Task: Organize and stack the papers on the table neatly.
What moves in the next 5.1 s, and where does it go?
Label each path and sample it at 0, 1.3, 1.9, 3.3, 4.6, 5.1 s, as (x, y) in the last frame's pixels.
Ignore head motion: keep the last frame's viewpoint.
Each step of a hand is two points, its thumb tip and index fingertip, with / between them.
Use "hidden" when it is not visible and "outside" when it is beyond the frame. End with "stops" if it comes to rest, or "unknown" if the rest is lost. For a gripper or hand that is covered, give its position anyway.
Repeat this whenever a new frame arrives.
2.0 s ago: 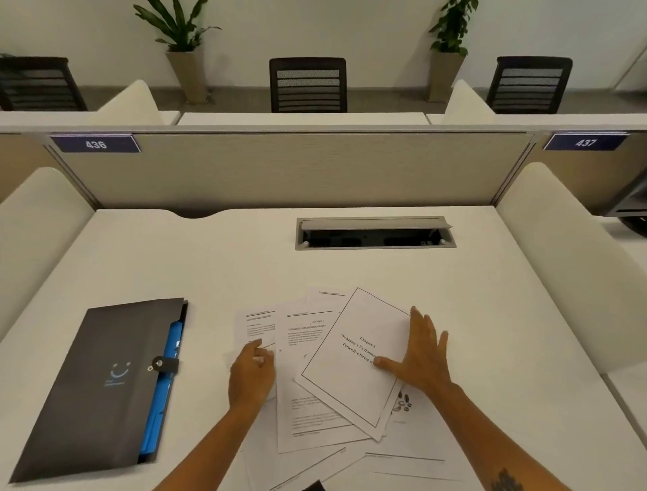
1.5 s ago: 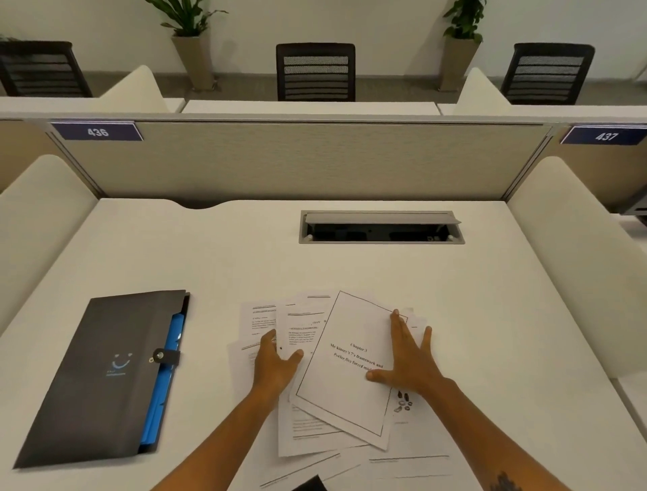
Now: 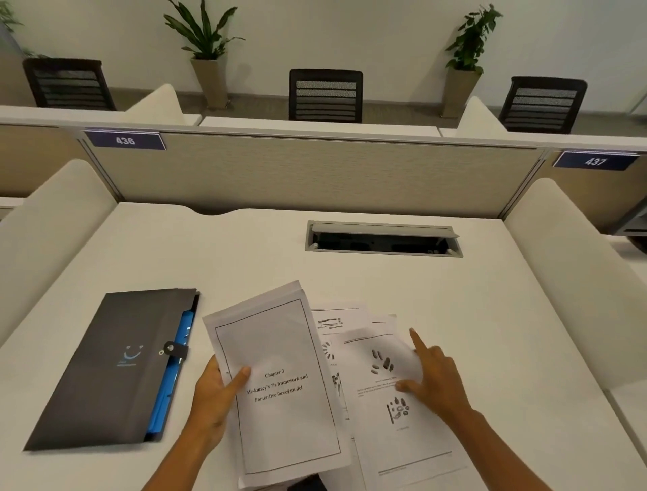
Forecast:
paper stack with bordered chapter title page: (278, 385) (283, 420) (240, 412) (258, 400) (233, 410) (234, 399)
sheet with circular diagram: (336, 377) (336, 377) (334, 379) (322, 386) hidden hidden
sheet with list and paragraphs: hidden hidden hidden (385, 418) (368, 386) (382, 381)
left hand: (248, 369)/(237, 352) (254, 403)/(252, 385) (214, 405)/(210, 385) (226, 393)/(225, 378) (201, 400)/(198, 384) (201, 388)/(201, 373)
right hand: (394, 384)/(416, 329) (320, 369)/(309, 366) (347, 347)/(363, 297) (325, 339)/(317, 331) (375, 361)/(395, 310) (392, 365)/(416, 329)

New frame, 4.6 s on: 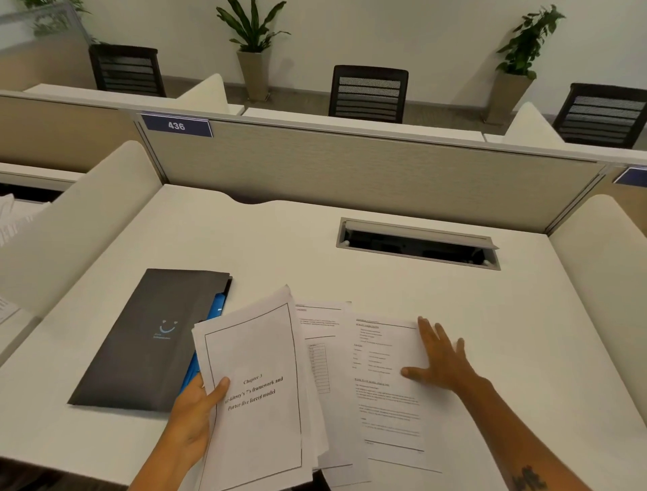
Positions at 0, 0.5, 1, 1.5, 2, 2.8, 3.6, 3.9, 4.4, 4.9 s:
paper stack with bordered chapter title page: (256, 395) (258, 384) (262, 377) (284, 384) (295, 399) (251, 379) (252, 378) (251, 377) (260, 385) (282, 387)
sheet with list and paragraphs: (390, 390) (405, 387) (428, 321) (355, 377) hidden hidden hidden hidden hidden hidden
sheet with printed table: (328, 385) (328, 385) (328, 385) hidden hidden (324, 381) (325, 392) (325, 389) (345, 349) (351, 386)
left hand: (228, 381)/(226, 365) (230, 369)/(230, 354) (234, 365)/(233, 349) (253, 368)/(255, 355) (263, 374)/(265, 365) (223, 372)/(228, 364) (223, 368)/(228, 361) (222, 368)/(227, 361) (228, 370)/(231, 358) (244, 370)/(247, 361)
right hand: (401, 366)/(425, 317) (417, 373)/(446, 339) (463, 301)/(460, 296) (357, 331)/(351, 332) (331, 338)/(322, 355) (333, 393)/(337, 322) (333, 397)/(331, 326) (341, 386)/(345, 345) (370, 323)/(362, 327) (336, 347)/(334, 357)

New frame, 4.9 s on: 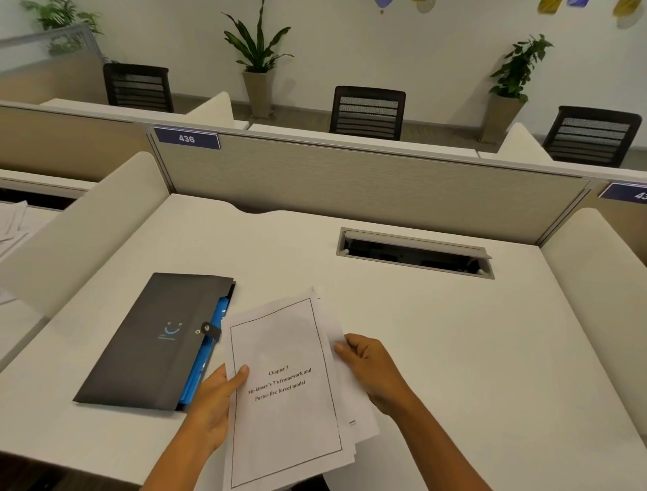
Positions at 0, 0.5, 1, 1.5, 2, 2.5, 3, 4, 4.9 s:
paper stack with bordered chapter title page: (283, 386) (282, 387) (238, 385) (238, 378) (254, 380) (278, 383) (301, 394) (359, 341) (350, 342)
sheet with dense text: hidden hidden (311, 367) (314, 366) (336, 382) (347, 361) hidden hidden hidden
left hand: (247, 368)/(250, 360) (246, 374)/(249, 369) (212, 380)/(218, 373) (208, 373)/(214, 366) (223, 370)/(226, 363) (245, 366)/(247, 361) (267, 368)/(267, 370) (316, 332)/(318, 319) (310, 350)/(312, 335)
right hand: (336, 346)/(334, 356) (313, 346)/(303, 355) (317, 348)/(324, 304) (318, 353)/(325, 293) (342, 363)/(352, 332) (361, 344)/(354, 337) (341, 358)/(333, 367) (390, 344)/(399, 331) (378, 357)/(379, 344)

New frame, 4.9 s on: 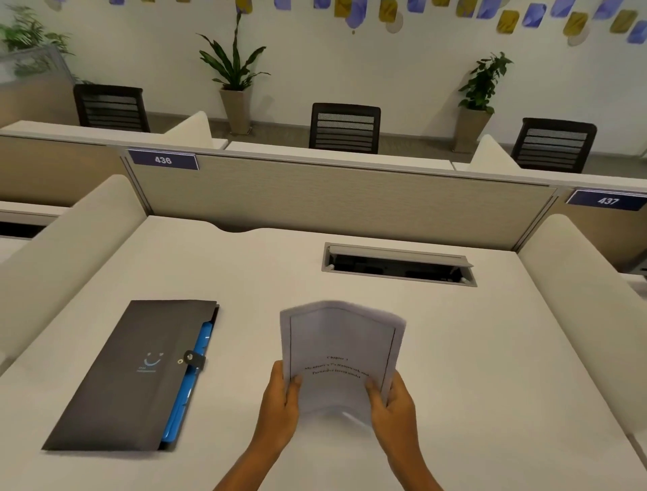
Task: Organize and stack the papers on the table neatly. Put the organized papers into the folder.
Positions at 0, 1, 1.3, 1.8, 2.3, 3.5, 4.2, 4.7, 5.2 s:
dark gray folder with blue dividers: (142, 368) (134, 365) (130, 363) (223, 359) (299, 373) (322, 381) (326, 380) (321, 383) (319, 385)
paper stack with bordered chapter title page: (339, 362) (360, 399) (361, 398) (362, 366) (375, 312) (326, 356) (325, 364) (358, 382) hidden
left hand: (298, 374)/(300, 359) (178, 385)/(163, 356) (165, 379)/(158, 356) (210, 350)/(214, 317) (280, 344)/(297, 314) (308, 345)/(305, 321) (313, 347)/(307, 322) (353, 381)/(344, 355) (362, 396)/(351, 379)
right hand: (368, 376)/(369, 363) (388, 416)/(392, 410) (391, 415)/(394, 405) (401, 372)/(396, 356) (412, 308)/(407, 290) (337, 349)/(339, 337) (338, 363)/(340, 370) (375, 381)/(381, 355) (369, 384)/(370, 375)

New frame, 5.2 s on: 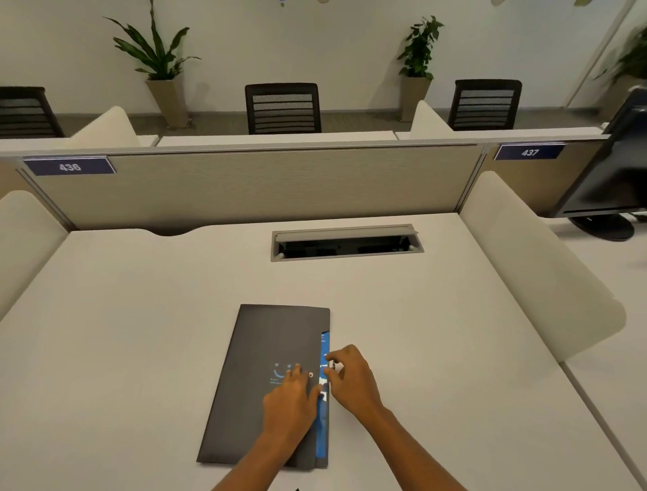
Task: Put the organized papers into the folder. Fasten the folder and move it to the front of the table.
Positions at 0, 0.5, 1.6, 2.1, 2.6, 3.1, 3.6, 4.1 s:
dark gray folder with blue dividers: (271, 380) (275, 379) (269, 378) (269, 377) (252, 374) (203, 333) (208, 285) (217, 265)
left hand: (318, 381)/(307, 366) (238, 391)/(223, 360) (221, 379)/(215, 375) (219, 379)/(215, 377) (200, 384)/(199, 377) (152, 342)/(153, 337) (162, 292)/(168, 287) (183, 271)/(176, 268)
right hand: (325, 367)/(326, 358) (313, 368)/(313, 359) (307, 372)/(323, 356) (315, 373)/(332, 371) (310, 392)/(307, 385) (253, 344)/(252, 336) (252, 293)/(251, 289) (259, 271)/(259, 267)

